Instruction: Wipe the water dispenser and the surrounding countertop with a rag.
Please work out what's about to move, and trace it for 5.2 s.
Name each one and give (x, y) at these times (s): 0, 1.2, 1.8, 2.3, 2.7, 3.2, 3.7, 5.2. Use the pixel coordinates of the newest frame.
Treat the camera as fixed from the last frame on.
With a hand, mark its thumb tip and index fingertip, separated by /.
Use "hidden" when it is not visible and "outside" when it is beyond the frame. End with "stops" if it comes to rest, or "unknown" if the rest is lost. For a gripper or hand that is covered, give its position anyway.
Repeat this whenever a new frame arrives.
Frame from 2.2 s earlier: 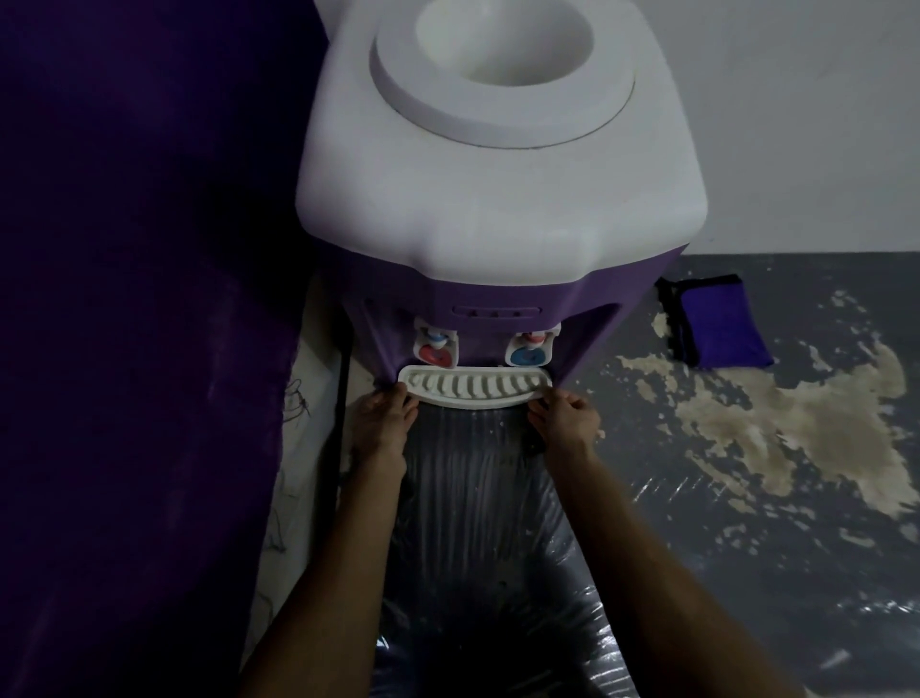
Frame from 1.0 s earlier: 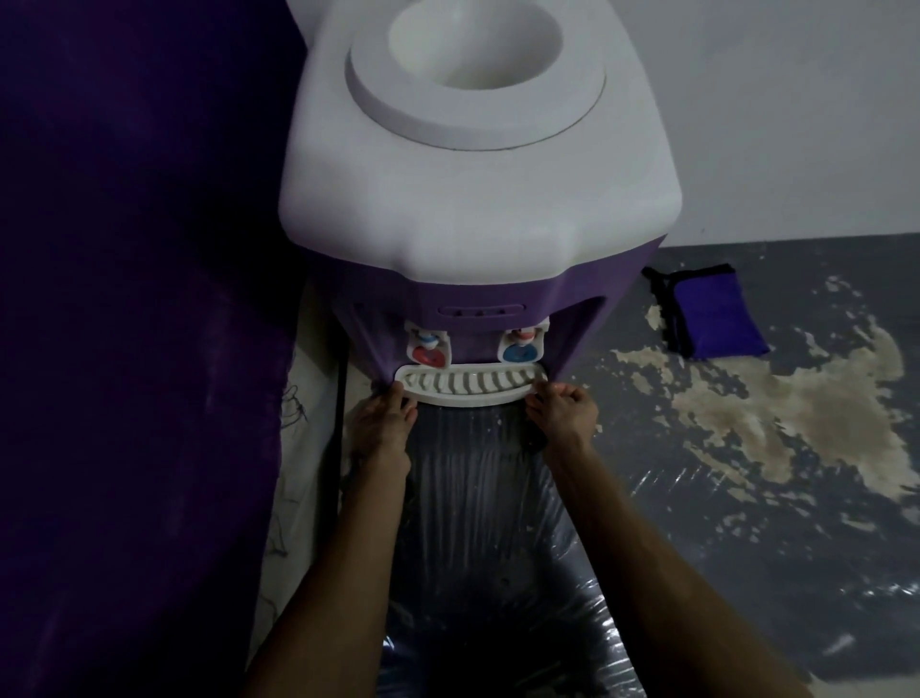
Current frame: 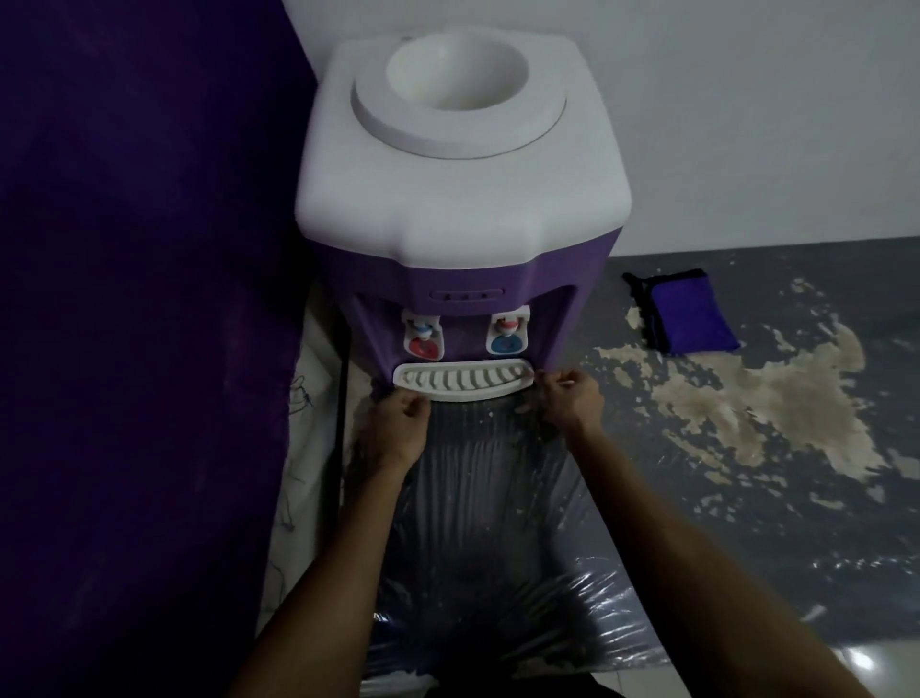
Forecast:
purple rag with black trim: (686, 312) (690, 310) (690, 316) (644, 375) (572, 417) (532, 420) (522, 378) (514, 374)
left hand: (424, 398)/(428, 404) (682, 322)/(656, 315) (664, 316)/(668, 318) (602, 375)/(597, 380) (524, 420)/(517, 419) (441, 410)/(429, 387) (436, 438)/(426, 384) (429, 433)/(428, 388)
right hand: (540, 369)/(546, 384) (710, 313)/(724, 314) (712, 299)/(716, 309) (660, 344)/(664, 349) (591, 387)/(584, 387) (541, 392)/(541, 384) (510, 415)/(519, 373) (504, 410)/(496, 369)

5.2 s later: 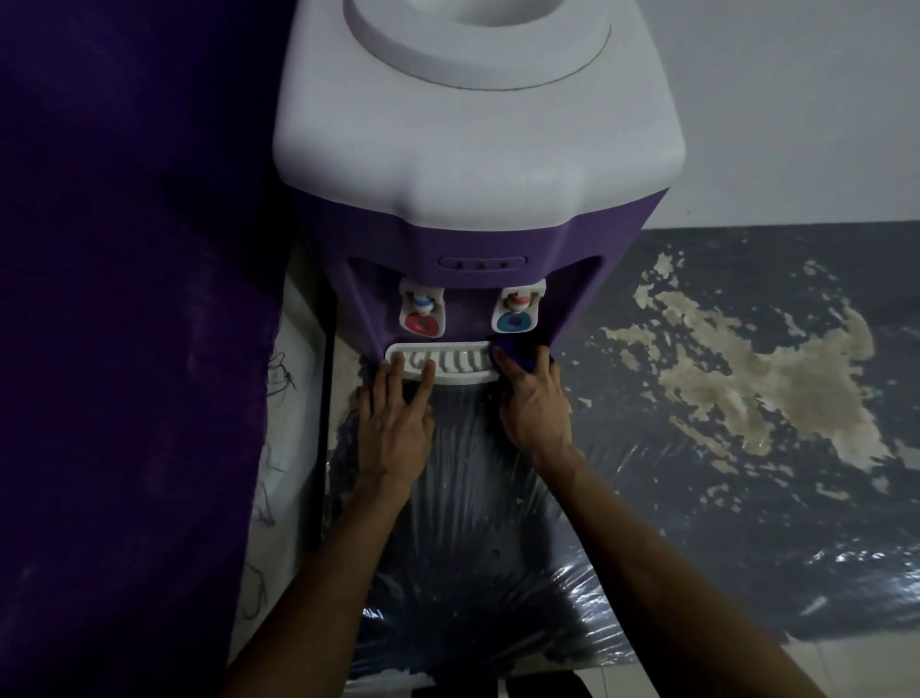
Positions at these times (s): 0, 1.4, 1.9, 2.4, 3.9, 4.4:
purple rag with black trim: (517, 354) (491, 346) (472, 347) (452, 351) (423, 350) (407, 343)
left hand: (424, 415)/(423, 367) (416, 431)/(409, 366) (405, 426)/(404, 368) (405, 429)/(407, 373) (375, 425)/(392, 370) (379, 434)/(391, 382)
right hand: (506, 393)/(499, 348) (482, 388)/(473, 347) (462, 391)/(459, 344) (448, 400)/(437, 354) (418, 377)/(406, 348) (414, 379)/(406, 357)

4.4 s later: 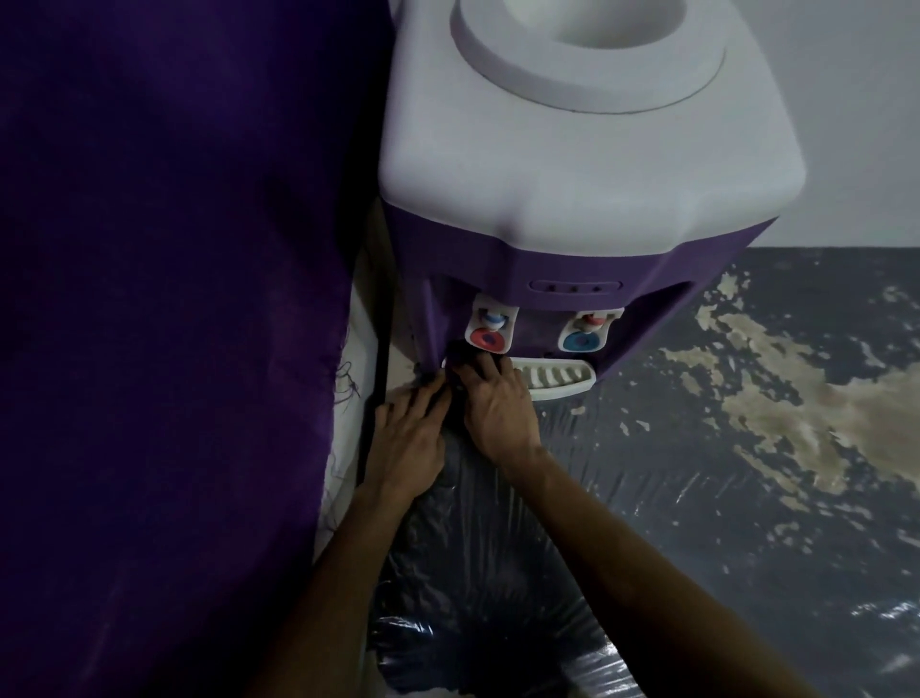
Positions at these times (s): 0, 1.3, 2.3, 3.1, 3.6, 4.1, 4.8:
purple rag with black trim: (464, 355) (514, 368) (555, 370) (581, 373) (582, 391) (634, 390) (638, 375)
left hand: (432, 446)/(446, 394) (450, 437)/(453, 379) (467, 435)/(456, 376) (483, 450)/(475, 385) (490, 441)/(478, 377) (479, 417)/(447, 375) (465, 379)/(463, 390)
right hand: (470, 392)/(462, 370) (507, 407)/(501, 375) (546, 407)/(539, 368) (579, 409)/(581, 371) (603, 407)/(587, 387) (635, 391)/(656, 374) (589, 373)/(595, 392)

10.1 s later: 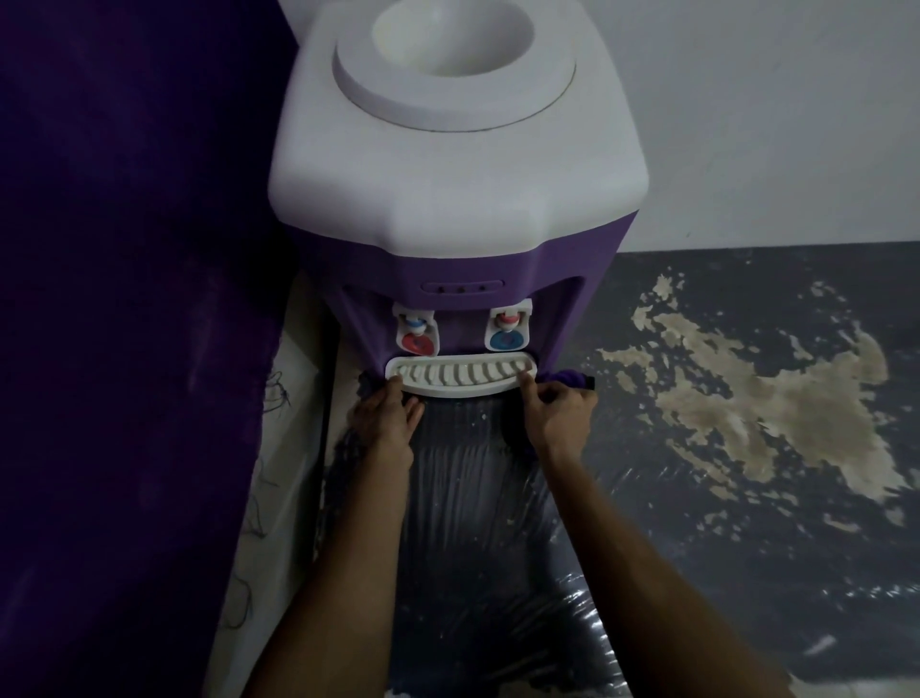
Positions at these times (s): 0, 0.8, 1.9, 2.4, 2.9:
purple rag with black trim: (569, 380) (540, 419) (689, 395) (719, 347) (716, 356)
left hand: (403, 376)/(406, 380) (492, 423)/(503, 462) (663, 383)/(652, 365) (696, 342)/(670, 306) (705, 371)/(675, 344)
right hand: (524, 372)/(529, 394) (571, 390)/(572, 366) (728, 368)/(712, 347) (757, 330)/(746, 298) (744, 357)/(737, 321)

